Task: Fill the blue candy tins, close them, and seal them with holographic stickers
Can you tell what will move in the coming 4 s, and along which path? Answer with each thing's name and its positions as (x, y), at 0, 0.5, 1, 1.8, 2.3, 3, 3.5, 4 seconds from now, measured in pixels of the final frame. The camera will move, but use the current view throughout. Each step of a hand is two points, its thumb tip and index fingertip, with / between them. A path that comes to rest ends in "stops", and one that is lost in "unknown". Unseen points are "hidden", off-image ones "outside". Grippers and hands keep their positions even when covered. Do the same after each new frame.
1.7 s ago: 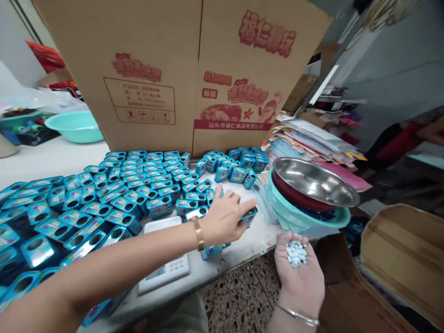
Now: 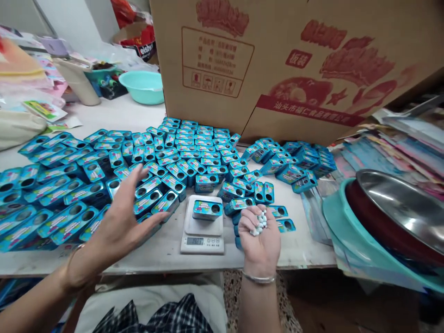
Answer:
handful of small white candies: (259, 222) (248, 206) (238, 201) (254, 203) (243, 200) (237, 200) (236, 199) (234, 196)
left hand: (169, 210)/(148, 167) (178, 219)/(168, 187) (217, 217)/(223, 200) (204, 214)/(202, 188) (210, 215)/(210, 193) (212, 217)/(215, 197) stops
right hand: (265, 209)/(267, 213) (253, 192)/(253, 196) (248, 185)/(244, 191) (259, 190)/(258, 194) (250, 185)/(247, 190) (245, 185)/(240, 189) (246, 184)/(240, 190) (243, 182)/(236, 187)

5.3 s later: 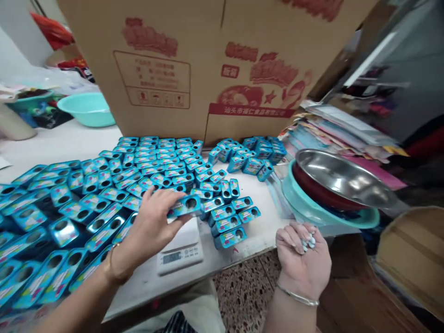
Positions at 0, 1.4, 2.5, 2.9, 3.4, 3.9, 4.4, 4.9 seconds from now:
blue candy tin: (185, 206) (248, 188) stops
blue candy tin: hidden (230, 142) (163, 221) (164, 220) (176, 220) stops
handful of small white candies: (308, 241) hidden (215, 211) (202, 204) (188, 206) (182, 207) (214, 195) (233, 202)
left hand: (192, 214)/(191, 198) (230, 148)/(227, 139) (123, 244)/(105, 215) (168, 230)/(164, 204) (184, 224)/(185, 209) (183, 224)/(185, 210) (168, 226)/(160, 199) (150, 229)/(145, 208)

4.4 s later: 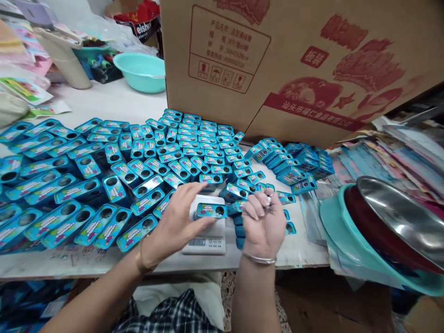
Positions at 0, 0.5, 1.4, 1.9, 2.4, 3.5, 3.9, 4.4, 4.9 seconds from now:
blue candy tin: (211, 211) (211, 211) (281, 154) (277, 180) stops
blue candy tin: hidden hidden hidden hidden (276, 135) (212, 211) (212, 211) (211, 211) (230, 204)
handful of small white candies: (268, 201) (287, 214) (347, 249) (349, 259) hidden (260, 207) (249, 198) (248, 209) (236, 213)
left hand: (213, 218)/(211, 187) (196, 215)/(194, 192) (284, 165)/(280, 149) (286, 175)/(279, 165) (275, 141)/(271, 134) (202, 218)/(197, 187) (216, 219)/(218, 193) (210, 218)/(213, 201) (215, 211)/(229, 207)
right hand: (273, 193)/(271, 196) (290, 207)/(293, 211) (353, 242)/(355, 247) (353, 252)/(348, 252) unknown

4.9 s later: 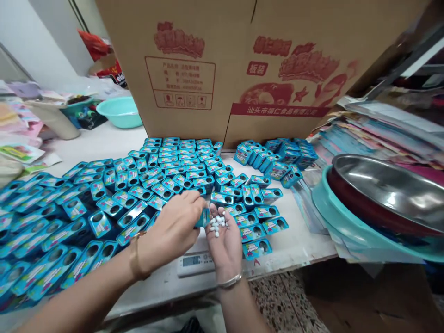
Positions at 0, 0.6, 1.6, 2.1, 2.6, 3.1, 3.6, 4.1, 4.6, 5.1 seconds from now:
blue candy tin: (202, 216) (204, 220) (193, 226) (185, 225) (185, 226) (196, 224) (193, 225) (193, 225) (191, 225) (201, 224)
handful of small white candies: (218, 224) (216, 226) (249, 226) (240, 222) (224, 209) (217, 206) (254, 219) (253, 222) (228, 226) (219, 224)
left hand: (190, 226)/(203, 220) (192, 227)/(204, 221) (197, 233)/(190, 208) (166, 232)/(162, 214) (186, 233)/(185, 211) (202, 230)/(202, 215) (167, 230)/(163, 208) (179, 234)/(174, 213) (193, 233)/(196, 217) (200, 233)/(211, 210)
right hand: (222, 213)/(220, 212) (222, 214)/(220, 213) (252, 211)/(252, 213) (243, 206)/(243, 208) (229, 194)/(226, 197) (222, 193)/(219, 196) (257, 204)/(258, 209) (256, 210)/(256, 212) (236, 213)/(233, 215) (222, 214)/(221, 213)

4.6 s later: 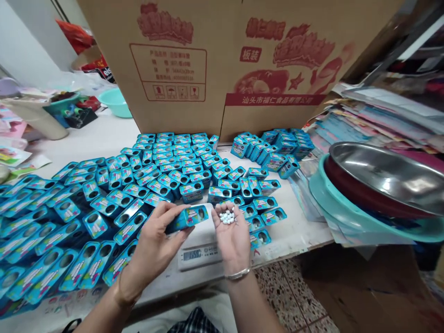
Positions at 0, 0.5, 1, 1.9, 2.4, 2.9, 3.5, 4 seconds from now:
blue candy tin: (189, 217) (199, 216) (196, 218) stops
handful of small white candies: (227, 217) (218, 215) (213, 215) (249, 213) (241, 209) (218, 204) (244, 203) (259, 215)
left hand: (191, 225)/(194, 209) (199, 225)/(209, 202) (195, 228)/(209, 202) (183, 228)/(168, 201) (160, 233)/(148, 211) (200, 222)/(198, 201) (186, 224)/(180, 201) (175, 229)/(177, 213)
right hand: (235, 204)/(232, 206) (221, 205)/(220, 205) (217, 205)/(215, 204) (251, 197)/(250, 200) (244, 192)/(241, 195) (226, 181)/(222, 187) (245, 188)/(244, 192) (258, 198)/(261, 203)

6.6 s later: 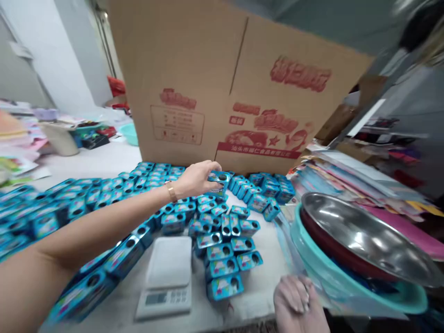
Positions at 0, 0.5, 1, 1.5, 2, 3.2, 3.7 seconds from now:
blue candy tin: (218, 182) (162, 256) (154, 250) (158, 247) (167, 250) (157, 248) (161, 251)
handful of small white candies: (305, 304) (239, 288) (207, 254) (194, 240) (188, 233) hidden hidden
left hand: (220, 187)/(220, 174) (166, 266)/(167, 234) (117, 268)/(109, 237) (164, 258)/(167, 231) (176, 257)/(179, 241) (159, 259)/(161, 235) (167, 261)/(168, 237)
right hand: (295, 283)/(307, 289) (238, 263)/(243, 269) (211, 237)/(209, 241) (200, 220)/(198, 226) (195, 218)/(191, 222) (200, 220)/(197, 224) (198, 221)/(195, 224)

